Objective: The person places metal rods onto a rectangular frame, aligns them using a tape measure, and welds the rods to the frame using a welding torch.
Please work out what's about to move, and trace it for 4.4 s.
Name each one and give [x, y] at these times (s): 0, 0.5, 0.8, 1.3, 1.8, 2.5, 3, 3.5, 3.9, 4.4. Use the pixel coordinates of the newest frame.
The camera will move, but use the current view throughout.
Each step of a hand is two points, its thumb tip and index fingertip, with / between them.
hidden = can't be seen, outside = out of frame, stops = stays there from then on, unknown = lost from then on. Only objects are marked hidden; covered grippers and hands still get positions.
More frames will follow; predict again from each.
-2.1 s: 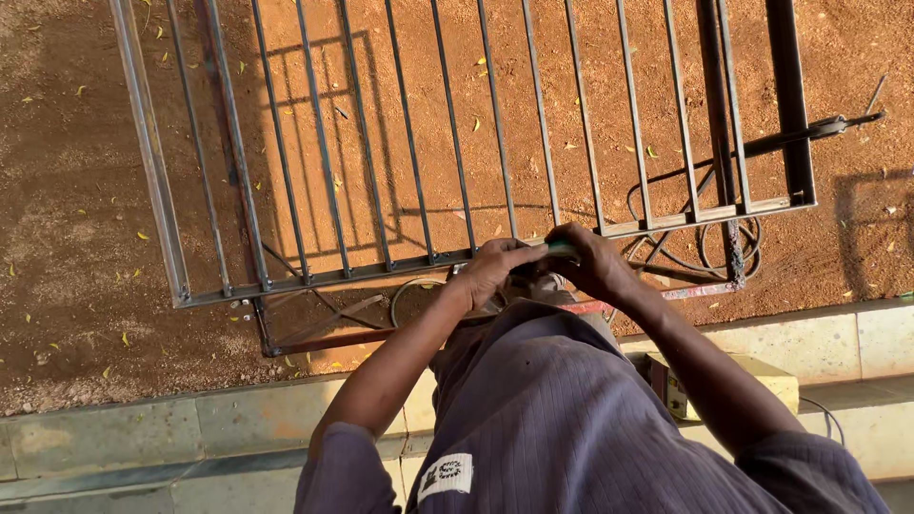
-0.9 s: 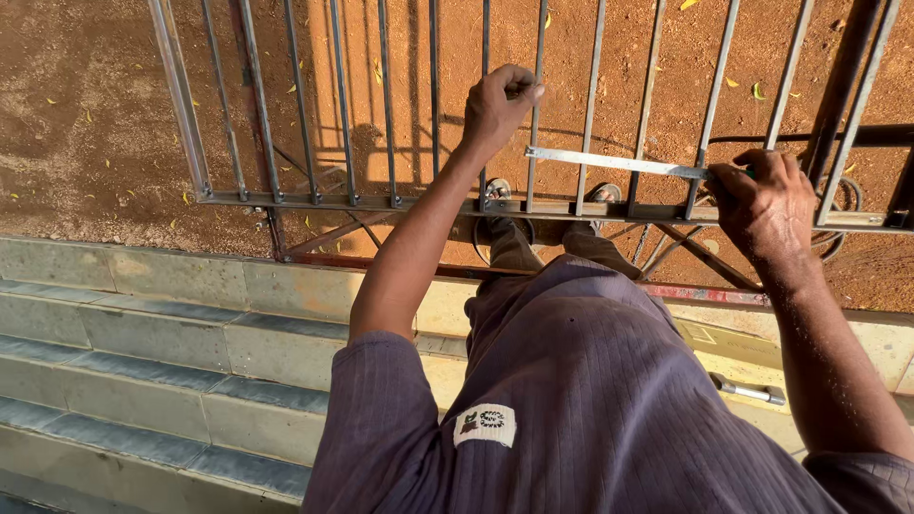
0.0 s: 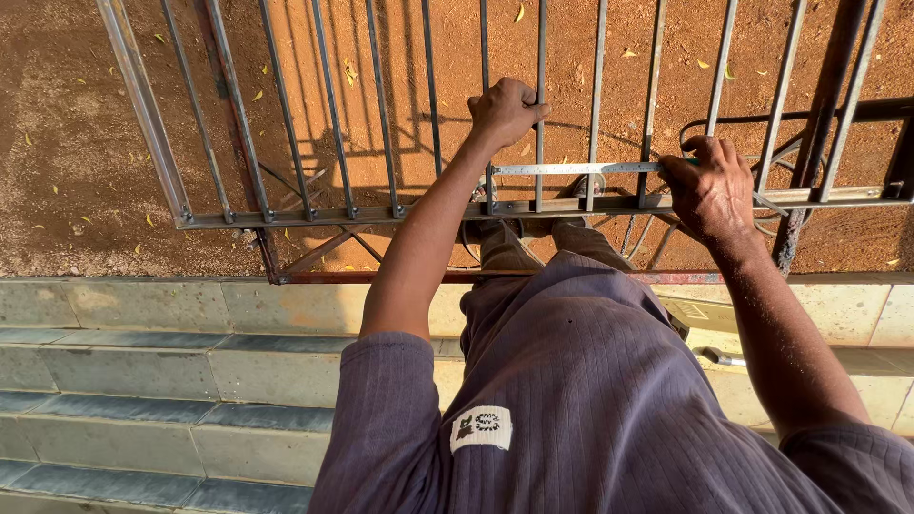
green tape measure: [683, 167] [681, 169] [681, 169] [681, 170] [678, 168] [675, 168] [676, 170] [766, 178] [746, 175] [745, 171]
thin metal rod: [541, 64] [541, 64] [541, 64] [541, 64] [541, 64] [541, 64] [541, 64] [541, 64] [566, 51] [560, 53]
left hand: [550, 111]/[532, 115] [549, 112]/[530, 119] [549, 114]/[531, 122] [548, 116]/[531, 124] [546, 118]/[530, 127] [545, 121]/[529, 130] [545, 121]/[531, 130] [556, 105]/[539, 74] [596, 121]/[588, 105] [587, 121]/[577, 127]
right hand: [666, 171]/[663, 166] [664, 175]/[660, 165] [667, 174]/[662, 167] [665, 174]/[661, 169] [664, 175]/[659, 170] [662, 175]/[658, 167] [660, 179]/[658, 169] [740, 184]/[743, 178] [723, 181]/[725, 174] [723, 178]/[724, 173]

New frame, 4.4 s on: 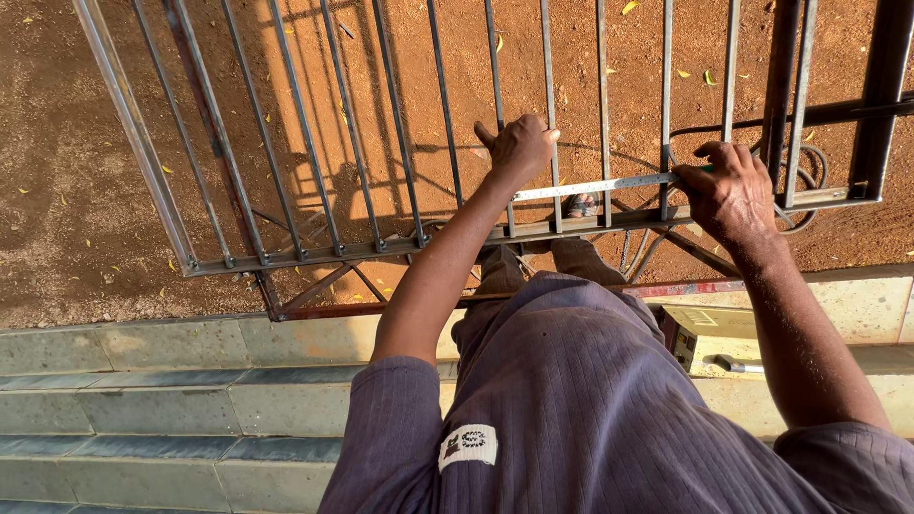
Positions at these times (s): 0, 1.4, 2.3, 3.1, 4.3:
green tape measure: [697, 173] [697, 179] [696, 178] [759, 174] [730, 169]
thin metal rod: [496, 81] [499, 80] [500, 76] [508, 67] [508, 67]
left hand: [546, 136]/[536, 143] [554, 141]/[543, 155] [554, 140]/[541, 153] [539, 125]/[526, 98] [580, 139]/[575, 154]
right hand: [677, 181]/[678, 176] [684, 183]/[675, 179] [684, 184]/[672, 179] [734, 180]/[736, 177] [724, 175]/[705, 170]

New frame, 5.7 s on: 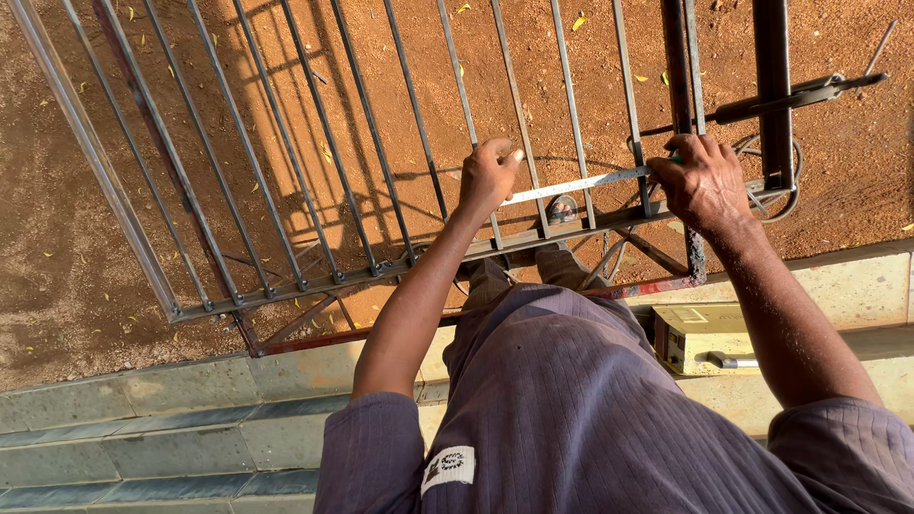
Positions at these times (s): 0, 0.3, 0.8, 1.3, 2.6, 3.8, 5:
green tape measure: [667, 164] [681, 164] [529, 227] [427, 235] [434, 209] [428, 207] [427, 206]
thin metal rod: [463, 93] [465, 64] stops
left hand: [513, 157]/[506, 142] [493, 161]/[487, 150] [541, 257]/[517, 200] [446, 231]/[438, 229] [454, 205]/[447, 198] stops
right hand: [655, 171]/[650, 166] [664, 173]/[659, 166] [525, 216]/[532, 220] [532, 201]/[530, 202] [593, 207]/[600, 205] [581, 209]/[596, 197] [583, 208]/[590, 209]

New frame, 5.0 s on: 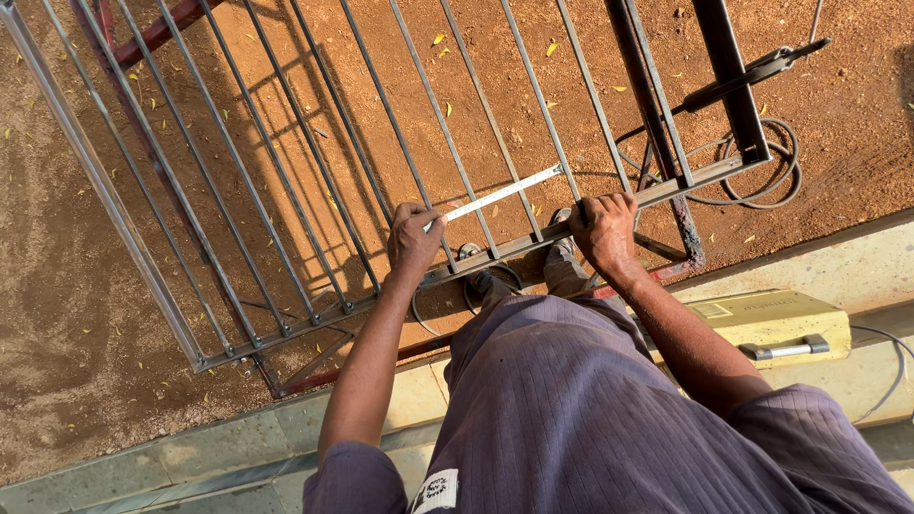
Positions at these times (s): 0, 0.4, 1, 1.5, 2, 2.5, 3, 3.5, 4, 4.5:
green tape measure: [424, 228] [424, 228] [425, 226] [455, 216] [455, 216] [454, 219] [456, 217] [463, 217] [489, 207] [487, 204]
thin metal rod: [580, 51] [580, 51] [572, 52] [572, 54] [570, 56] [571, 61] [572, 60] [562, 32] stops
thin metal rod: [641, 40] [641, 40] [641, 40] [641, 40] [641, 40] [641, 40] [641, 40] [625, 18] stops
left hand: [445, 224]/[438, 217] [443, 225]/[436, 218] [444, 221]/[438, 216] [475, 211]/[469, 206] [473, 214]/[467, 205] [474, 214]/[469, 208] [474, 214]/[468, 206] [484, 212]/[478, 204] [510, 201]/[502, 196] [509, 198]/[502, 191]
right hand: [573, 208]/[582, 208] [574, 209]/[582, 208] [606, 197]/[627, 174] [611, 189]/[617, 192] [610, 191]/[616, 191] [611, 190]/[616, 190] [611, 191]/[615, 191] [651, 180]/[673, 161] [644, 171]/[657, 165] [644, 169]/[655, 164]

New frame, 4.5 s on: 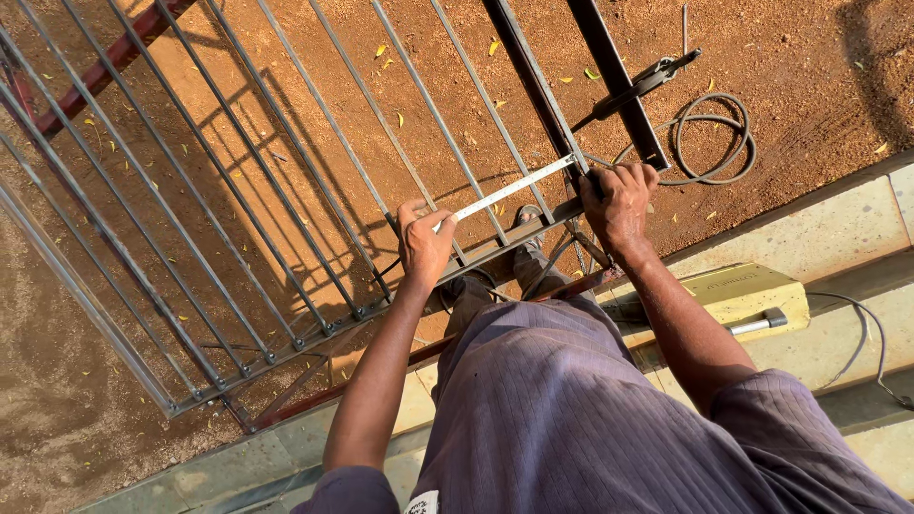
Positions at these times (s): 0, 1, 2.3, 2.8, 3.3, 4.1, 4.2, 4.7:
green tape measure: [433, 228] [436, 229] [475, 211] [478, 213] [478, 214] [476, 216] [476, 216] [428, 211]
thin metal rod: [526, 47] [529, 52] [520, 37] [523, 39] [521, 40] [520, 41] [520, 41] [498, 12]
left hand: [453, 221]/[447, 214] [456, 220]/[450, 214] [496, 205]/[488, 199] [499, 204]/[490, 199] [498, 210]/[489, 203] [495, 212]/[486, 206] [495, 213]/[486, 207] [444, 194]/[430, 184]
right hand: [582, 178]/[593, 172] [584, 178]/[593, 173] [587, 198]/[604, 180] [584, 198]/[599, 183] [582, 201]/[596, 184] [583, 199]/[597, 183] [583, 199]/[596, 184] [674, 108]/[696, 93]

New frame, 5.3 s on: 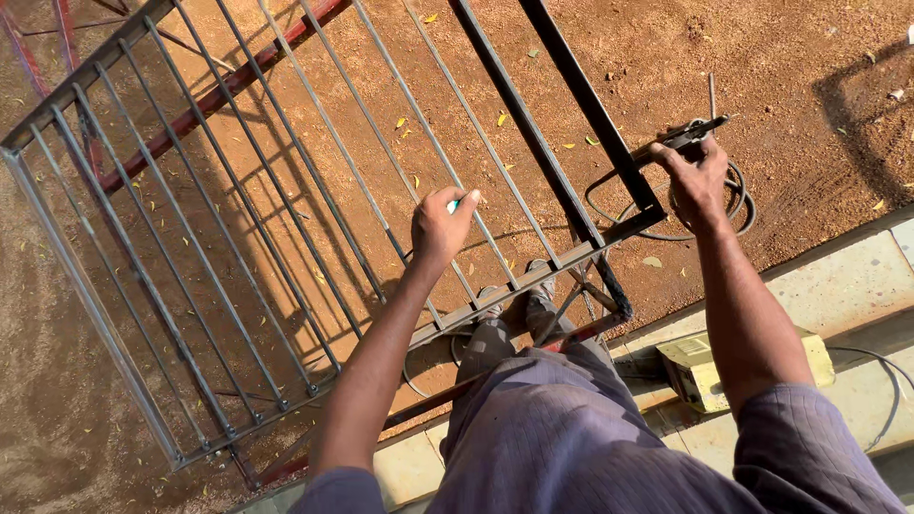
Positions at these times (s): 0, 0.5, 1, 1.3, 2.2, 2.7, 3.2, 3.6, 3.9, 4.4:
black welding torch: [680, 141] [870, 295] [674, 322] [678, 304] [670, 279] [661, 276] stops
thin metal rod: [500, 64] [500, 64] [495, 62] [504, 68] [526, 91] [522, 82] [525, 88] [531, 105] stops
left hand: [477, 195]/[468, 204] [522, 158]/[512, 166] [556, 174]/[533, 176] [560, 173]/[540, 173] [569, 166]/[551, 168] [565, 174]/[555, 171] [570, 167]/[551, 163] [560, 167]/[548, 163] [557, 170]/[547, 163] [552, 171]/[545, 164]
right hand: [664, 149]/[678, 141] [854, 296]/[893, 282] [640, 331]/[696, 293] [643, 314]/[692, 273] [630, 295]/[677, 253] [622, 294]/[670, 252] stops

